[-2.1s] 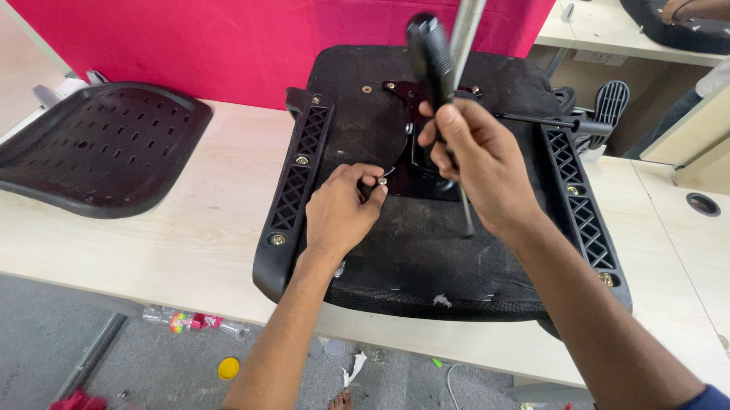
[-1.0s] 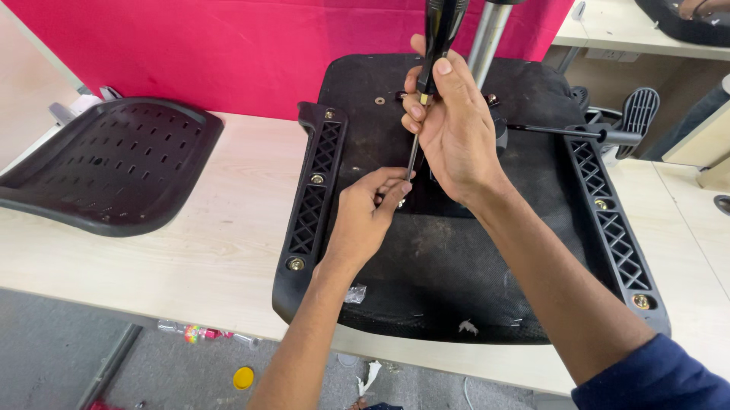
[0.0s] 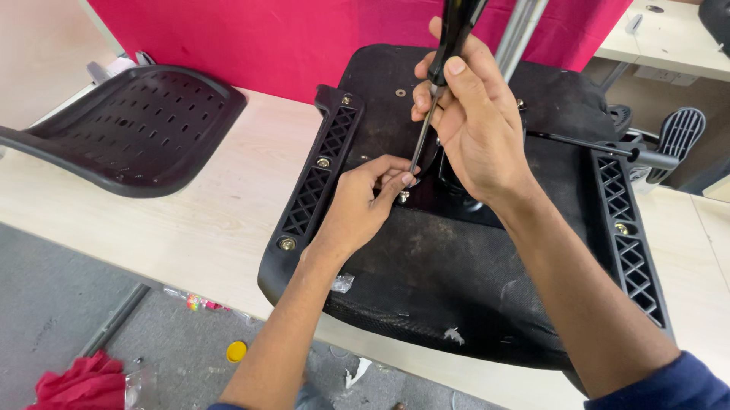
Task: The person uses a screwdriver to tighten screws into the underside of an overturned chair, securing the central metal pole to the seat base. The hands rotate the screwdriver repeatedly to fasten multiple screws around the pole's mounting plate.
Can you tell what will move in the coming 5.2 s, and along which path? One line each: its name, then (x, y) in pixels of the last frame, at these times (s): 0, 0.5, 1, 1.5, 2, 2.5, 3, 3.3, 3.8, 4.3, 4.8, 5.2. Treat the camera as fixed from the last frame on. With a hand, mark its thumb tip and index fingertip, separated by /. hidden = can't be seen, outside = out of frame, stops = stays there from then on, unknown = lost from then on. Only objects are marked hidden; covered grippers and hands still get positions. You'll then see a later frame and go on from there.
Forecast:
black-handled screwdriver: (438, 83) (419, 80) (422, 92) (418, 88) (421, 91) (424, 91) stops
left hand: (410, 176)/(414, 168) (405, 173)/(409, 171) (416, 176)/(415, 164) (415, 169)/(419, 157) (413, 172)/(418, 154) (412, 167)/(412, 157) (414, 166)/(417, 152) (417, 169)/(415, 152) (414, 170)/(416, 154) (416, 167)/(417, 151) stops
right hand: (458, 61)/(434, 28) (422, 104)/(410, 65) (422, 118)/(411, 96) (416, 127)/(403, 105) (415, 128)/(411, 117) (415, 133)/(412, 117) (420, 124)/(415, 97) (419, 124)/(413, 105) stops

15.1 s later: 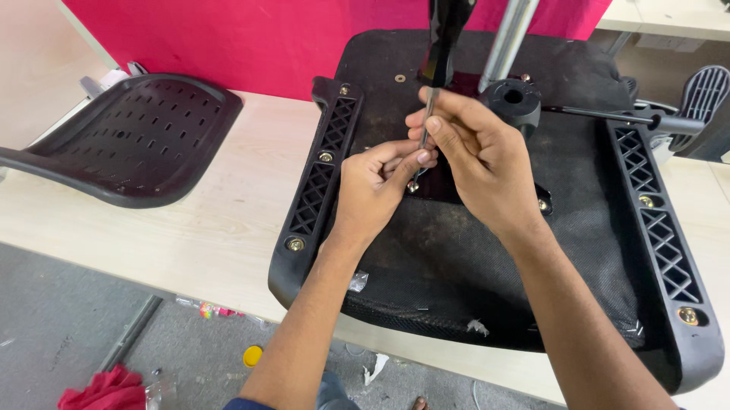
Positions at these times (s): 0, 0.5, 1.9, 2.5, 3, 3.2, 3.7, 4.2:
black-handled screwdriver: (437, 82) (439, 81) (429, 81) (442, 83) (446, 82) (456, 79) (453, 81) (449, 78)
left hand: (429, 153)/(432, 139) (429, 159)/(427, 149) (424, 158)/(426, 145) (425, 169)/(423, 146) (427, 166)/(427, 152) stops
right hand: (435, 121)/(424, 98) (433, 128)/(425, 102) (433, 131)/(423, 109) (438, 120)/(437, 75) (443, 112)/(438, 51) (450, 102)/(438, 58) (459, 96)/(435, 70) (450, 106)/(436, 69)

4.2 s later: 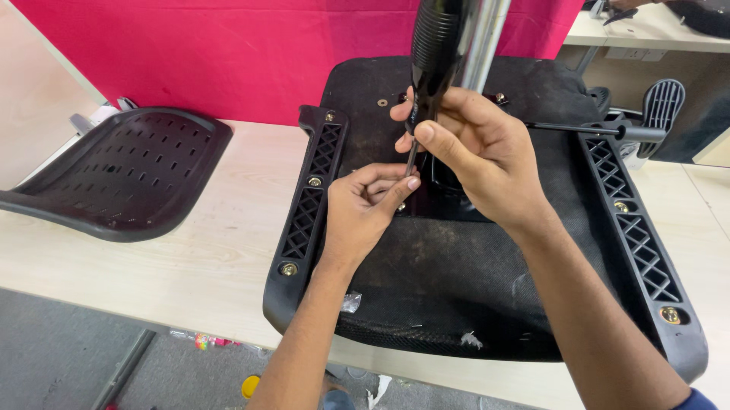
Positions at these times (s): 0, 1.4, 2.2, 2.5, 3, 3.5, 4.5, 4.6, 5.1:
right hand: (426, 129)/(412, 96) (434, 125)/(430, 86) (431, 123)/(415, 93) (420, 131)/(421, 104) (430, 117)/(429, 91) (426, 121)/(429, 91) (431, 125)/(424, 89) (442, 120)/(423, 88) (433, 119)/(418, 84)

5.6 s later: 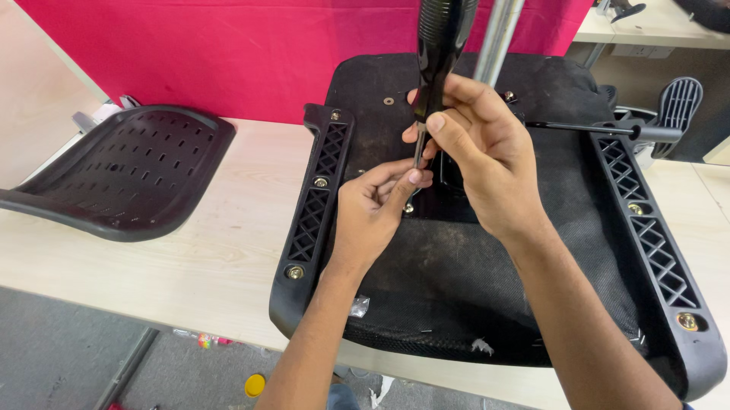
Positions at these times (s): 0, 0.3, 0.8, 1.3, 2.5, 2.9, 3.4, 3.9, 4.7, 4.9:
right hand: (440, 116)/(432, 78) (445, 125)/(431, 87) (438, 121)/(421, 88) (437, 121)/(424, 83) (437, 123)/(424, 90) (430, 127)/(421, 89) (433, 125)/(424, 89) (438, 123)/(420, 93) (442, 121)/(429, 80) (443, 117)/(427, 87)

